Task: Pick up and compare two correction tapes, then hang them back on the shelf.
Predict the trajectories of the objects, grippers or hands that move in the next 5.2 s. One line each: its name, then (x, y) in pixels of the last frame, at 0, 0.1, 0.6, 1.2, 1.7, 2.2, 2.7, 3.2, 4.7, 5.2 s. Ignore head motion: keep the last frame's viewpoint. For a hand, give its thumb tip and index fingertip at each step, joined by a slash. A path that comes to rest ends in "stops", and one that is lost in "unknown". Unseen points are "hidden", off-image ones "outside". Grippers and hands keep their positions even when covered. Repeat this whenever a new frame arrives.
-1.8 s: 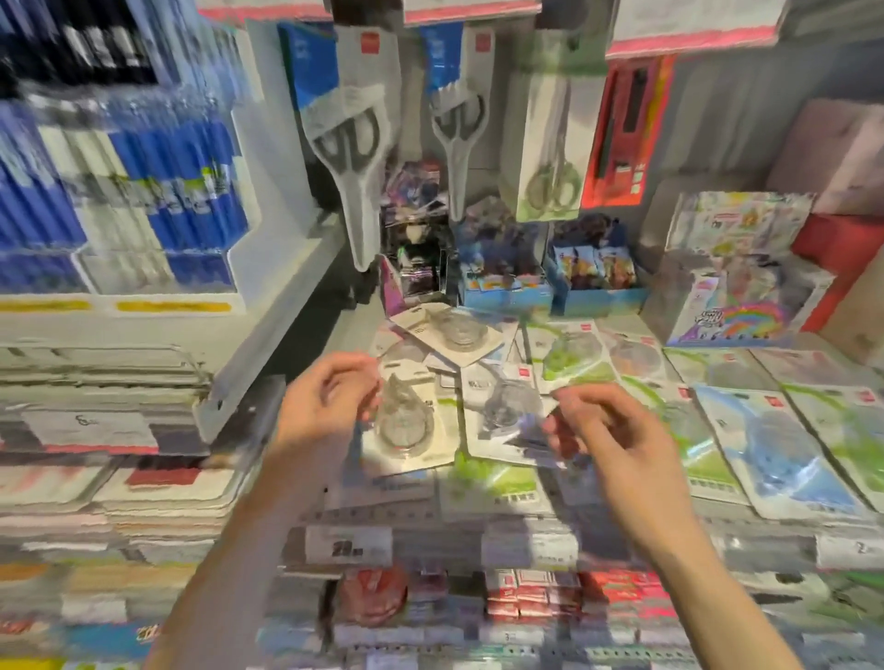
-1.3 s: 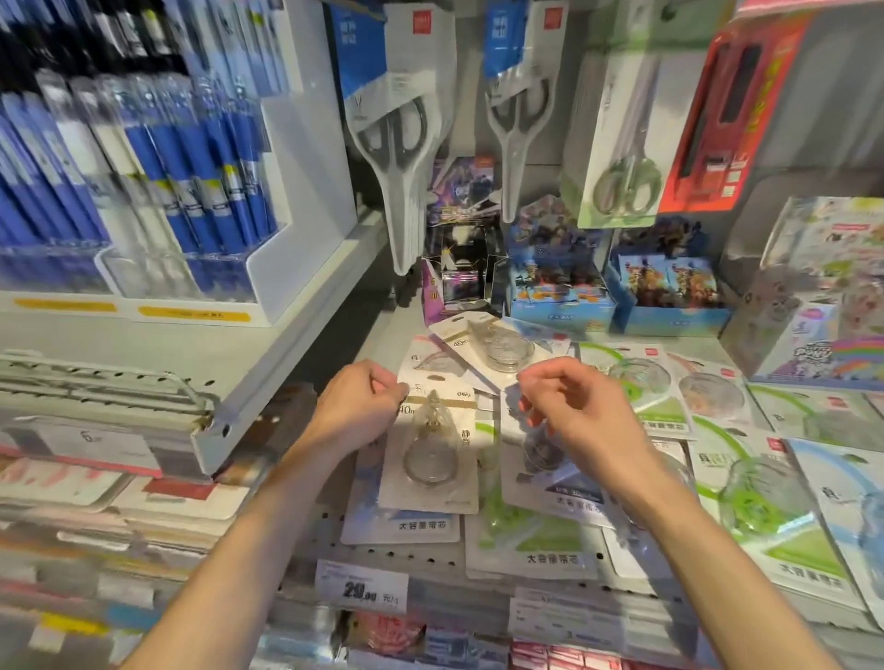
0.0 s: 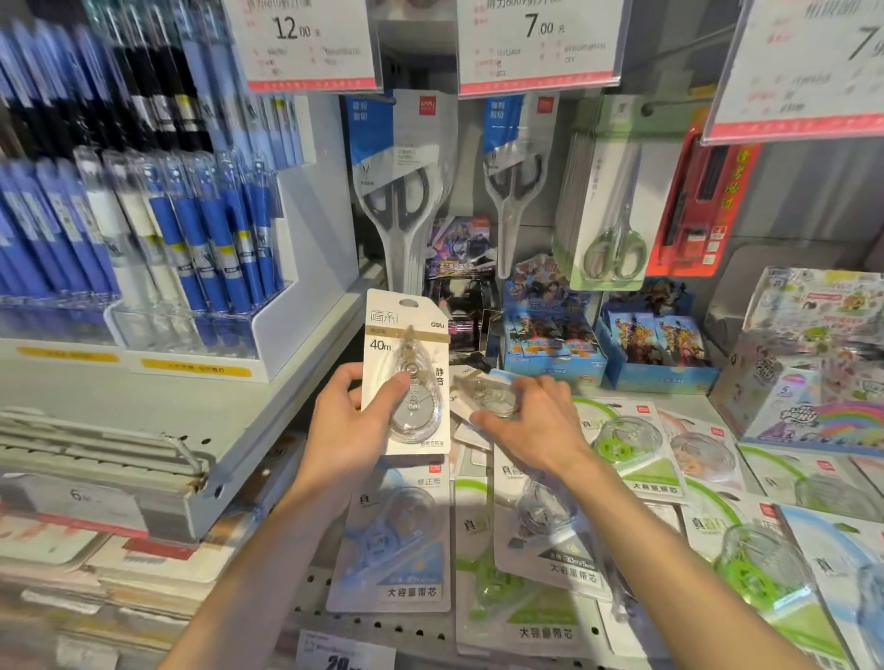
white and gold 40m correction tape pack: (407, 373) (402, 371) (429, 378) (442, 467) (826, 651) outside outside outside outside outside
white and gold 40m correction tape pack: (486, 397) (486, 396) (497, 380) (565, 510) outside hidden hidden hidden hidden hidden
left hand: (401, 371)/(387, 367) (397, 367)/(382, 364) (440, 375)/(422, 367) (456, 483)/(435, 444) (746, 642)/(681, 534) outside outside outside outside outside
right hand: (471, 411)/(513, 388) (475, 409)/(513, 384) (489, 411)/(524, 366) (572, 546)/(585, 480) outside outside outside outside outside outside

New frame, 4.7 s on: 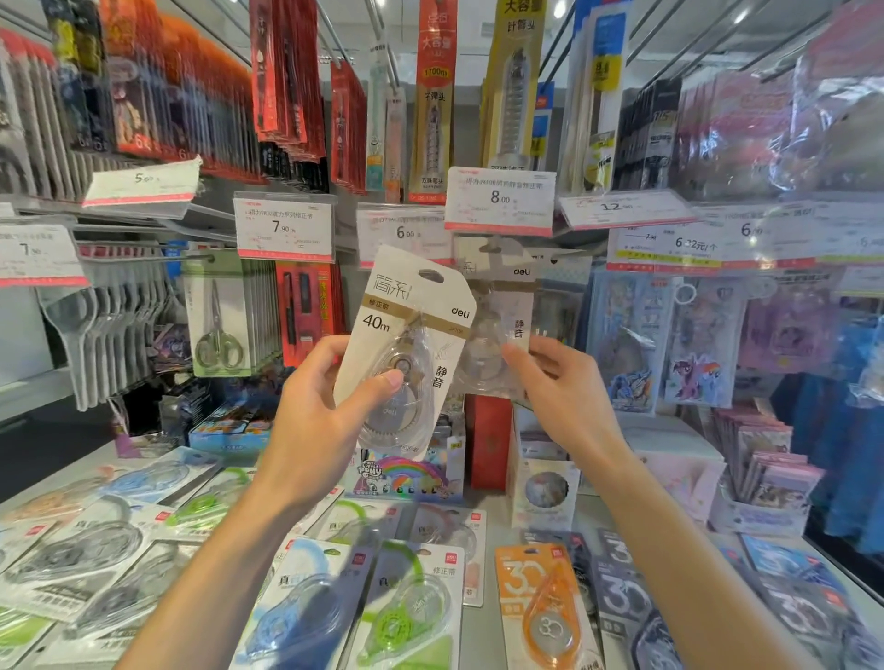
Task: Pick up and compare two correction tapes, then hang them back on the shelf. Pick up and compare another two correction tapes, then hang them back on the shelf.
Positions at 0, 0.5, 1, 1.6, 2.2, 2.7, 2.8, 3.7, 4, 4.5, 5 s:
white and gold 40m correction tape pack: (403, 352) (482, 387) (531, 359) (532, 324) (494, 323) (496, 318) (495, 318) (474, 330) (474, 330) (474, 330) hidden
white and gold 40m correction tape pack: (493, 325) (449, 305) (449, 305) (449, 305) (449, 305) hidden hidden hidden hidden hidden hidden
6.00 price tag in clear holder: (403, 235) (403, 235) (403, 235) (398, 214) (402, 225) (405, 239) (405, 239) (405, 239) hidden hidden hidden
left hand: (394, 370)/(387, 347) (472, 394)/(468, 376) (427, 274)/(435, 278) (410, 243)/(425, 241) (426, 274)/(431, 270) (465, 312)/(469, 307) (463, 314)/(467, 311) (387, 437)/(396, 434) (303, 566)/(309, 569) outside outside
right hand: (507, 345)/(498, 343) (491, 414)/(496, 400) (548, 376)/(554, 357) (551, 328)/(558, 307) (504, 339)/(512, 337) (499, 338)/(518, 315) (503, 335)/(508, 323) (549, 473)/(543, 466) (502, 571)/(494, 573) outside (171, 539)/(168, 526)

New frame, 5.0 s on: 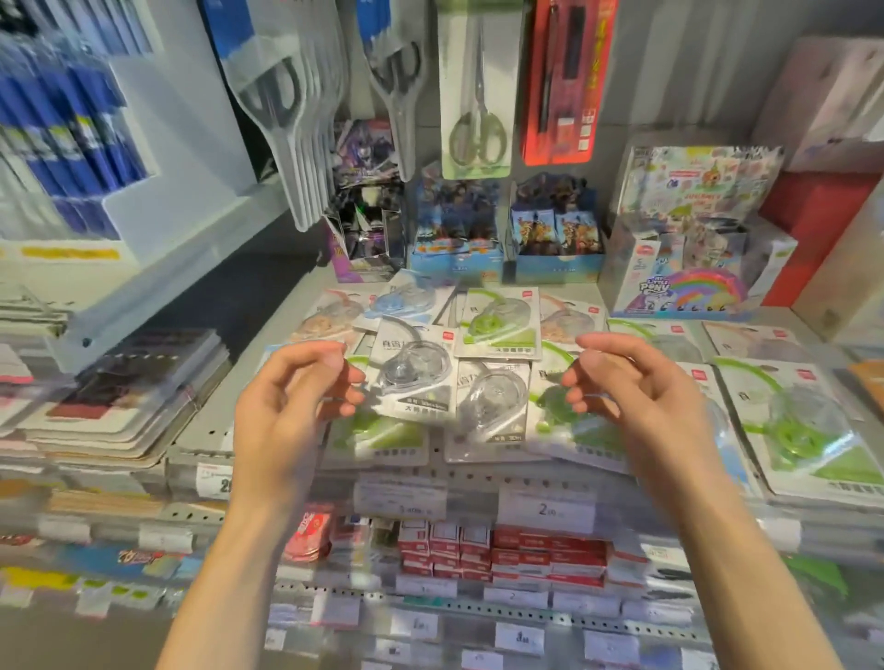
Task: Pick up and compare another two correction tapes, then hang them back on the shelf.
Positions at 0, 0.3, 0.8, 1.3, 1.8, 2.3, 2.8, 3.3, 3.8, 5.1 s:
grey correction tape pack: (413, 370) (413, 370) (412, 371) (366, 280) (392, 291) (399, 287) (398, 254) (398, 257) (435, 291) outside
orange correction tape pack: (331, 318) (331, 318) (331, 318) (331, 318) (334, 313) (322, 292) (369, 268) (372, 273) (350, 260) (753, 112)
left hand: (334, 358)/(346, 355) (344, 300)/(346, 295) (395, 324)/(385, 332) (345, 251)/(344, 253) (349, 334)/(334, 308) (333, 304)/(314, 271) (376, 283)/(363, 243) (368, 275)/(370, 256) (350, 272)/(340, 240) (732, 137)/(710, 77)
right hand: (583, 361)/(575, 347) (492, 296)/(484, 284) (424, 310)/(417, 305) (388, 277)/(395, 271) (400, 294)/(410, 291) (407, 286)/(419, 285) (389, 258)/(399, 254) (389, 273)/(406, 260) (460, 309)/(480, 291) outside

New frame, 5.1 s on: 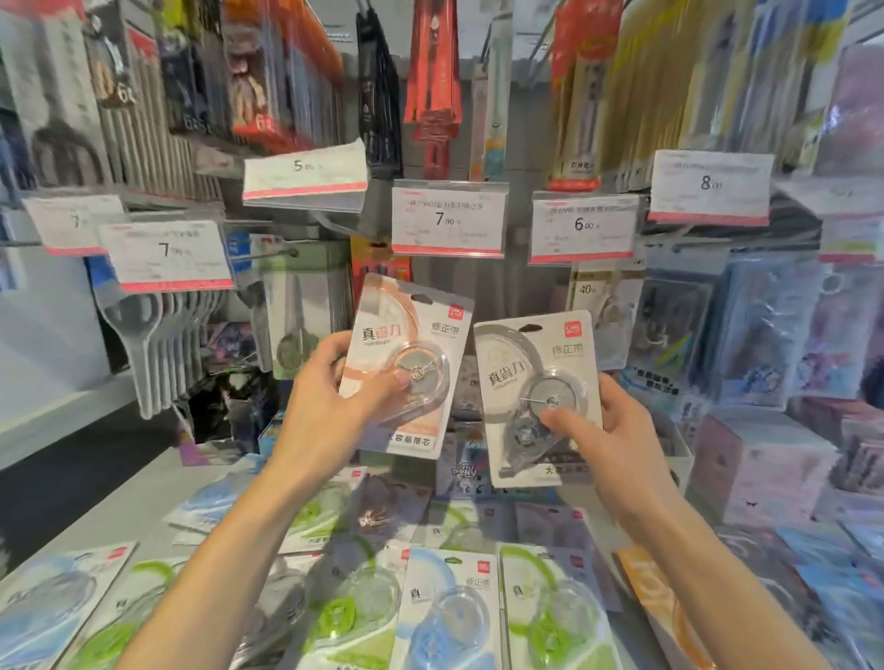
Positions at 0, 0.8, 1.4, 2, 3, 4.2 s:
grey correction tape pack: (539, 399) (493, 320) (468, 300) hidden (470, 237) hidden
orange correction tape pack: (405, 366) (370, 303) (369, 307) (428, 351) (483, 331) (452, 314)
7.90 price tag in clear holder: (449, 220) (445, 195) (448, 203) (451, 219) (449, 193) (450, 219)
left hand: (405, 378)/(381, 342) (369, 314)/(332, 268) (368, 322)/(332, 274) (419, 359)/(401, 325) (420, 226)/(419, 220) (415, 291)/(397, 276)
right hand: (542, 415)/(548, 380) (482, 332)/(490, 313) (457, 301)/(471, 280) (509, 359)/(516, 346) (498, 336)/(509, 313) (479, 316)/(499, 301)

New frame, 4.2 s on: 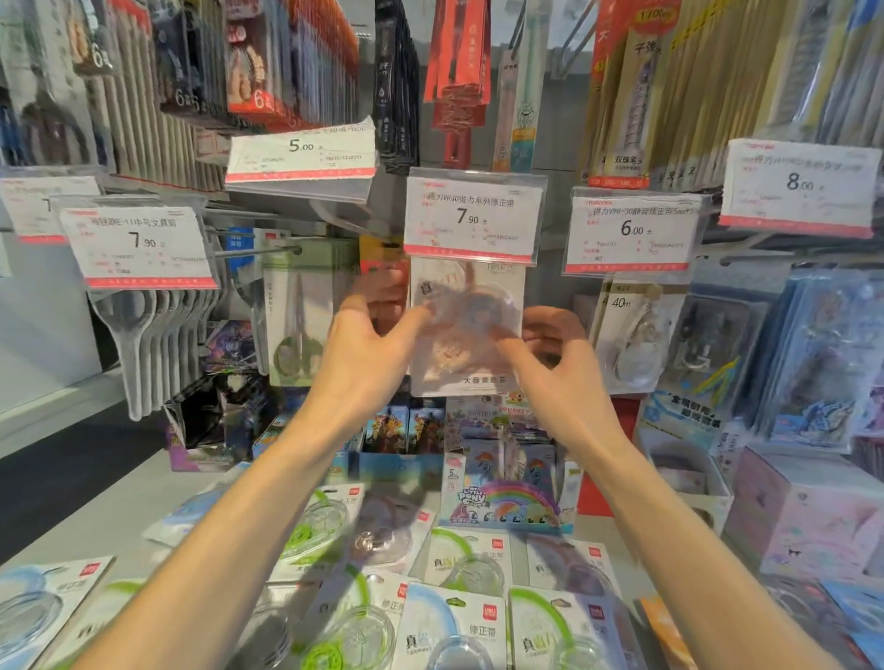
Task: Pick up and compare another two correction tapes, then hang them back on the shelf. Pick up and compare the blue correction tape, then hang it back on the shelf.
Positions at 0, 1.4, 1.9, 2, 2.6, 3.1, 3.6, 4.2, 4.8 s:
blue correction tape pack: (35, 615) (35, 615) (35, 615) (35, 615) (35, 615) outside (98, 543) (86, 489) (88, 486)
blue correction tape pack: (193, 514) (193, 514) (193, 514) (193, 514) (193, 514) (193, 514) (193, 514) (207, 509) (216, 500)
left hand: (426, 300)/(406, 281) (377, 458)/(378, 447) (181, 586)/(193, 574) (130, 570)/(148, 561) (39, 558)/(35, 553) outside/(48, 592) (86, 564)/(107, 499) (72, 483)/(68, 471) (73, 474)/(63, 465)
right hand: (498, 331)/(519, 314) (546, 505)/(544, 486) (420, 629)/(421, 610) (376, 622)/(370, 607) (180, 568)/(167, 562) (123, 574)/(118, 569) (94, 528)/(113, 519) (205, 478)/(244, 480) (187, 488)/(252, 461)

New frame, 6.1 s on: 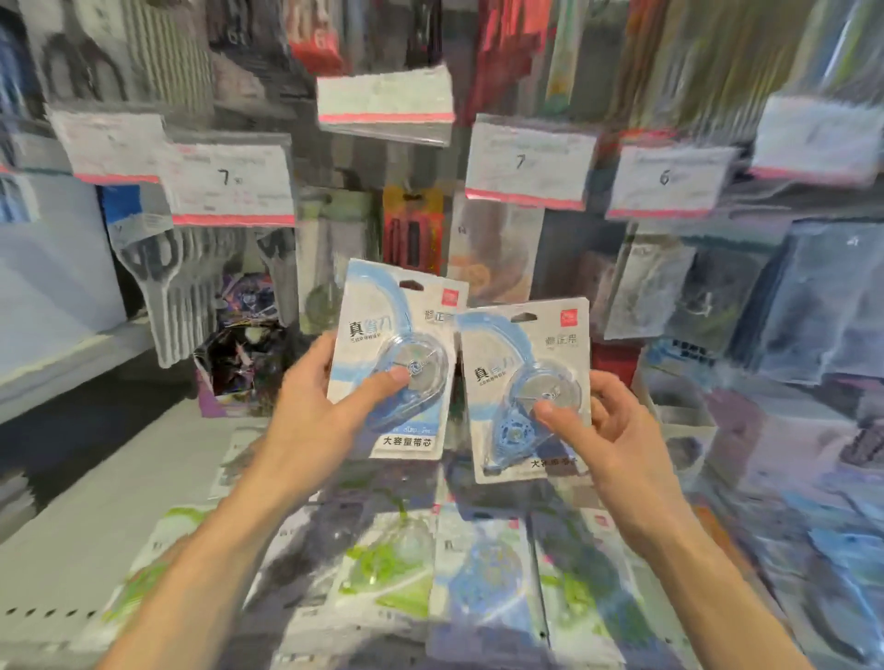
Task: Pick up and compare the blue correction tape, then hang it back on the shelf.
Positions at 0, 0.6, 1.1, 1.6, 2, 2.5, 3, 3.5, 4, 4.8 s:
blue correction tape pack: (395, 361) (466, 287) (467, 241) (453, 247) (449, 252) (485, 296) (560, 304) (542, 268) (526, 259) (494, 267)
blue correction tape pack: (526, 391) (611, 341) (558, 271) (546, 256) (523, 257) (542, 247) (542, 247) hidden hidden hidden
7.90 price tag in clear holder: (529, 164) (529, 164) (532, 133) (525, 149) (523, 158) (523, 158) (523, 158) (532, 135) (525, 140) (515, 172)
left hand: (401, 375)/(392, 337) (466, 294)/(454, 260) (464, 250)/(448, 207) (447, 260)/(433, 215) (446, 261)/(434, 219) (482, 301)/(472, 270) (485, 250)/(480, 230) (513, 166)/(512, 167) (507, 149)/(509, 171) (451, 251)/(443, 238)
right hand: (539, 411)/(551, 386) (601, 352)/(618, 331) (542, 282)/(559, 273) (535, 254)/(556, 244) (517, 244)/(528, 246) (569, 293)/(571, 280) (568, 308)/(582, 293) (552, 272)/(565, 252) (534, 247)/(550, 236) (522, 273)/(542, 258)

